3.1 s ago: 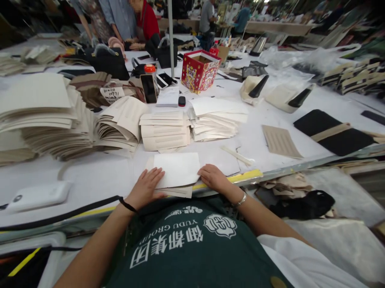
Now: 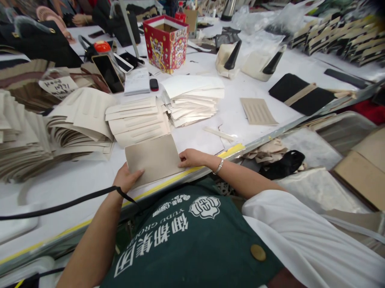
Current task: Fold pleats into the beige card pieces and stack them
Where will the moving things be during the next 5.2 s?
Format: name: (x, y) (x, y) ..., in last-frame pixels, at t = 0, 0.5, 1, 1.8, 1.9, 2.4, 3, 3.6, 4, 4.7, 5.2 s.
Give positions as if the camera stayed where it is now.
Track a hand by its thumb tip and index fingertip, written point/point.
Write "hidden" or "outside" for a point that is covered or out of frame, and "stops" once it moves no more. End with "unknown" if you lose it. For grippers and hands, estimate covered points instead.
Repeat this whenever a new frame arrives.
left hand: (145, 169)/(140, 160) (147, 169)/(140, 160) (147, 169)/(141, 160) (148, 169)/(141, 160) (147, 171)/(140, 161) (138, 180)/(134, 168) (138, 182)/(133, 168) (148, 190)/(156, 183) (175, 180)/(182, 173) (182, 171)/(183, 169) (181, 165)/(179, 162)
right hand: (180, 167)/(183, 166) (182, 165)/(184, 165) (185, 164)/(185, 164) (184, 163)/(185, 163) (184, 164)/(185, 163) (183, 166)/(186, 166) (183, 166)/(186, 167) (183, 165)/(185, 166) (184, 164)/(186, 165) (181, 156)/(181, 156) (176, 148)/(177, 149)

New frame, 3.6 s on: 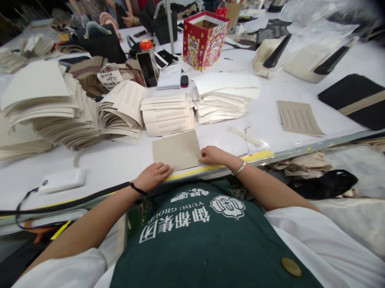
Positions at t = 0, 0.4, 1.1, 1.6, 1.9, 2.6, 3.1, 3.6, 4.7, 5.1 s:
left hand: (166, 175)/(174, 171) (191, 172)/(199, 166) (200, 165)/(201, 163) (199, 159)/(198, 156) (199, 159)/(198, 156) (199, 158)/(198, 153) (174, 177)/(183, 170) (163, 175)/(164, 173) (182, 160)/(180, 153) (177, 153)/(178, 148)
right hand: (202, 159)/(203, 160) (202, 159)/(204, 160) (200, 150)/(201, 151) (197, 142)/(198, 143) (197, 140)/(196, 140) (194, 133)/(195, 131) (193, 174)/(187, 172) (202, 165)/(196, 163) (184, 155)/(182, 153) (181, 151)/(179, 149)

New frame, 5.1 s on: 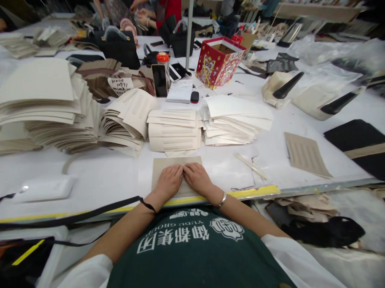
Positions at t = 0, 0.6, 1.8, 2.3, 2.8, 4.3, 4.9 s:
ivory creasing stick: (251, 166) (251, 166) (251, 166) (251, 166) (251, 166) (206, 161) (173, 180)
left hand: (180, 175)/(182, 169) (181, 170)/(183, 163) (171, 175)/(169, 162) (168, 217)/(166, 196) (177, 176)/(170, 161) (177, 190)/(169, 171) (157, 183)/(160, 172)
right hand: (185, 173)/(183, 170) (183, 168)/(180, 164) (204, 190)/(197, 180) (180, 188)/(183, 170) (190, 173)/(195, 159) (200, 162)/(201, 170) (166, 186)/(166, 190)

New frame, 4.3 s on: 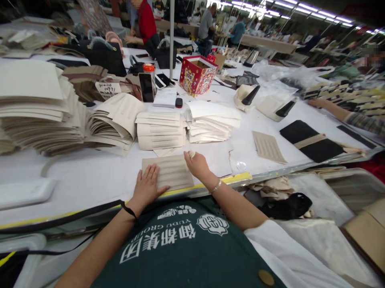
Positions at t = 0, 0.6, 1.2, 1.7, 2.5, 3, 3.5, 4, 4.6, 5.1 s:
beige card with white back: (167, 174) (168, 175) (166, 177) (162, 179) stops
ivory creasing stick: (191, 155) (162, 173) (205, 161) (163, 150) (182, 151) (189, 161) (179, 162) (175, 159) (179, 161) (169, 163)
left hand: (166, 184)/(159, 167) (147, 179)/(150, 169) (183, 188)/(189, 176) (174, 190)/(164, 171) (168, 190)/(157, 170) (165, 192)/(152, 171) (164, 194)/(153, 171) (165, 195)/(153, 171) (161, 195)/(153, 172) (161, 196)/(153, 172)
right hand: (186, 155)/(187, 163) (156, 177)/(156, 181) (197, 162)/(196, 161) (161, 156)/(160, 157) (177, 154)/(178, 159) (182, 166)/(184, 169) (172, 167)/(171, 168) (166, 164)/(166, 165) (175, 167)/(175, 168) (161, 170)/(160, 171)

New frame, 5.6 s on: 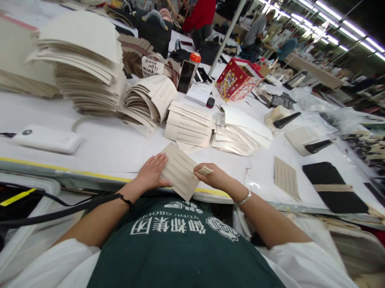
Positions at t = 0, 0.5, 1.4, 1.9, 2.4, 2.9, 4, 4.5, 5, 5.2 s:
beige card with white back: (176, 170) (178, 171) (181, 170) (182, 171) (181, 172) (182, 171) (212, 174) (258, 175) (289, 176) (289, 176)
ivory creasing stick: (204, 171) (206, 172) (203, 175) (197, 181) (203, 179) (208, 196) (238, 194) (246, 180) (251, 170) (253, 166)
left hand: (171, 184)/(168, 158) (171, 185)/(168, 159) (172, 184)/(168, 157) (170, 182)/(168, 157) (166, 176)/(166, 156) (160, 170)/(165, 156) (201, 192)/(210, 190) (196, 164)/(207, 156) (184, 135)/(188, 119) (184, 132)/(183, 114)
right hand: (193, 171)/(192, 173) (195, 175)/(194, 178) (191, 180)/(190, 182) (186, 183)/(185, 184) (192, 186)/(191, 188) (200, 197)/(200, 199) (233, 175)/(230, 186) unknown

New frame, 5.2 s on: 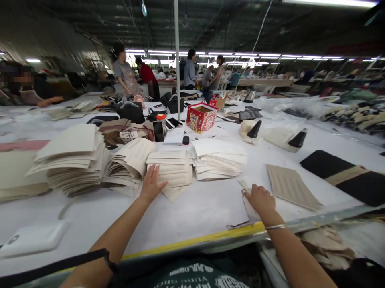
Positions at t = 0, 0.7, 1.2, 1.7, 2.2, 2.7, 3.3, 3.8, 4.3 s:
ivory creasing stick: (246, 189) (252, 196) (252, 196) (252, 196) (252, 196) (252, 196) (252, 196) (252, 196) hidden
cream ribbed backing card: (170, 158) (172, 205) (173, 202) (170, 197) (175, 207) (170, 206) (157, 209) stops
beige card with white back: (219, 148) (219, 148) (219, 148) (219, 148) (219, 149) (211, 135) (203, 208) (187, 210) (188, 219)
left hand: (165, 180)/(160, 165) (153, 210)/(148, 196) (156, 178)/(152, 173) (156, 176)/(150, 170) (167, 213)/(172, 198) (173, 217)/(176, 202) (180, 213)/(181, 211) (173, 206)/(175, 209) (188, 232)/(176, 197)
right hand: (246, 190)/(251, 189) (195, 206)/(199, 207) (186, 178)/(186, 180) (186, 180)/(184, 176) (197, 146)/(199, 148) (220, 132)/(218, 131) (179, 215)/(180, 218) (204, 199)/(202, 200) unknown

